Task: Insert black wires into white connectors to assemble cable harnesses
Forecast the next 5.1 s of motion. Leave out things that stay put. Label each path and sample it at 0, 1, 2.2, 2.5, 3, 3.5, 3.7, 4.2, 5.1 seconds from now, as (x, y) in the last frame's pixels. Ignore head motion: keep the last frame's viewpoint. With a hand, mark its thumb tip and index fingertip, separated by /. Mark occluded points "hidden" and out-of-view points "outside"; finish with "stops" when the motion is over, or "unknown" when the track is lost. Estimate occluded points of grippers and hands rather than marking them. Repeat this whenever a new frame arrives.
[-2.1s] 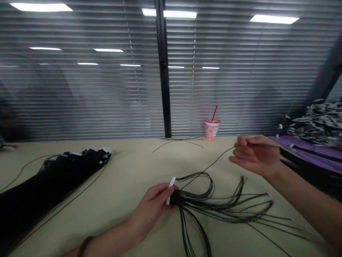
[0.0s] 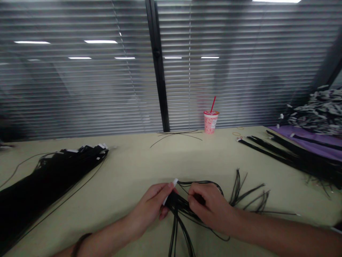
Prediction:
black wire harness with white connectors: (182, 204) (182, 203) (182, 203) (182, 203) (182, 206) (182, 202) (184, 199) (184, 200) (184, 193)
left hand: (175, 181)/(177, 198) (174, 182)/(177, 197) (174, 182)/(177, 197) (176, 183)/(178, 198) (179, 188)/(179, 202) (175, 182)/(177, 196) (173, 181)/(177, 193) (171, 181)/(177, 190) (166, 177)/(175, 179)
right hand: (192, 200)/(195, 206) (192, 201)/(194, 206) (191, 195)/(195, 205) (190, 195)/(195, 204) (189, 198)/(193, 205) (187, 192)/(189, 199) (201, 183)/(196, 187) (197, 190)/(197, 176) (199, 170)/(204, 166)

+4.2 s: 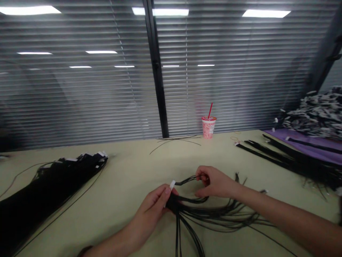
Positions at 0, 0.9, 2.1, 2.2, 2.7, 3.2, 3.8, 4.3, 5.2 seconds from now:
black wire harness with white connectors: (185, 206) (185, 200) (183, 204) (185, 204) (183, 210) (183, 217) (181, 222) (180, 220) (183, 218)
left hand: (172, 188)/(178, 197) (166, 184)/(176, 185) (170, 187)/(181, 189) (170, 187)/(181, 192) (169, 186)/(176, 194) (169, 185)/(178, 198) (172, 186)/(180, 203) (174, 187)/(182, 206) (173, 187)/(182, 201)
right hand: (198, 196)/(198, 182) (199, 175)/(203, 171) (189, 197)/(190, 201) (190, 195)/(190, 199) (254, 120)/(235, 130) (198, 171)/(194, 168) (193, 205)/(198, 214) (191, 204)/(195, 215) (197, 189)/(194, 182)

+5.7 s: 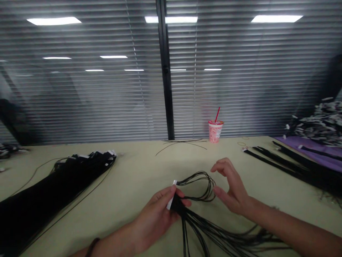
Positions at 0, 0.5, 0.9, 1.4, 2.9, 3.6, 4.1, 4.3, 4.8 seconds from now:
black wire harness with white connectors: (190, 211) (189, 211) (189, 211) (190, 214) (191, 215) (191, 220) (192, 220) (192, 221) (196, 214)
left hand: (174, 187)/(181, 195) (177, 190)/(185, 197) (179, 194)/(186, 199) (181, 195)/(188, 203) (180, 199)/(187, 207) (181, 204)/(188, 212) (182, 203)/(188, 210) (182, 202)/(189, 211) (183, 195)/(189, 204)
right hand: (208, 189)/(209, 176) (193, 208)/(192, 216) (200, 215)/(192, 210) (200, 220)/(192, 222) (197, 216)/(193, 217) (201, 226)/(195, 225) (201, 225)/(197, 224) (202, 227)/(195, 218) (205, 207)/(200, 207)

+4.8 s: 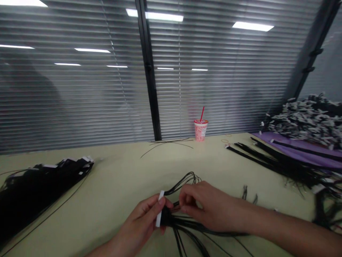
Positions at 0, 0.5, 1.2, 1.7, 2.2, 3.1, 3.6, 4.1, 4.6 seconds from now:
left hand: (166, 201)/(173, 211) (163, 196)/(169, 205) (161, 193)/(169, 203) (162, 193)/(170, 205) (162, 195)/(170, 206) (164, 195)/(172, 208) (159, 191)/(166, 201) (156, 191)/(163, 205) (158, 191)/(164, 203)
right hand: (187, 212)/(182, 212) (241, 136)/(246, 146) (179, 206)/(179, 216) (180, 207)/(183, 215) (181, 207)/(182, 214) (178, 200)/(175, 205) (189, 182)/(190, 184) (188, 190)/(190, 185) (192, 178)/(191, 169)

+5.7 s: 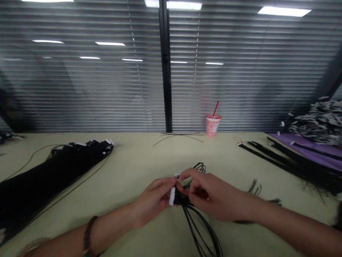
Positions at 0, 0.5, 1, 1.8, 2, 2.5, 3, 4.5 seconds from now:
black wire harness with white connectors: (186, 198) (187, 201) (182, 207) (181, 207) (181, 208) (177, 205) (176, 200) (182, 123)
left hand: (176, 178)/(183, 189) (172, 173)/(175, 185) (173, 172)/(176, 187) (172, 174)/(176, 188) (172, 173)/(176, 189) (176, 178)/(180, 198) (172, 173)/(175, 190) (179, 97)/(181, 109)
right hand: (193, 196)/(182, 189) (241, 120)/(236, 120) (191, 192)/(194, 199) (191, 198)/(194, 209) (190, 198)/(193, 207) (184, 191)/(184, 201) (188, 177)/(182, 183) (189, 123)/(189, 131)

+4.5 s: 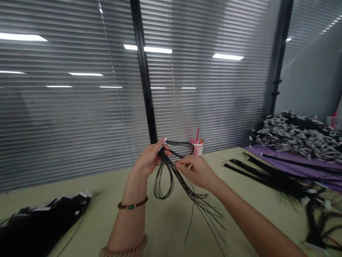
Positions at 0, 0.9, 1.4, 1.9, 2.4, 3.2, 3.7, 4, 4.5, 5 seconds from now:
black wire harness with white connectors: (172, 166) (178, 165) (176, 166) (167, 164) (157, 154) (182, 168) (173, 223) outside stops
left hand: (166, 141)/(169, 150) (167, 143)/(172, 154) (163, 140)/(170, 150) (154, 140)/(157, 146) (139, 143)/(144, 144) (172, 144)/(180, 154) (162, 199)/(167, 206) (156, 223)/(163, 236) stops
right hand: (179, 166)/(180, 173) (179, 162)/(175, 164) (181, 165)/(174, 159) (203, 155)/(196, 153) (219, 128)/(213, 127) (187, 156)/(182, 162) (172, 199)/(174, 204) (168, 235)/(173, 245) (170, 238)/(172, 247) (170, 238)/(173, 246)

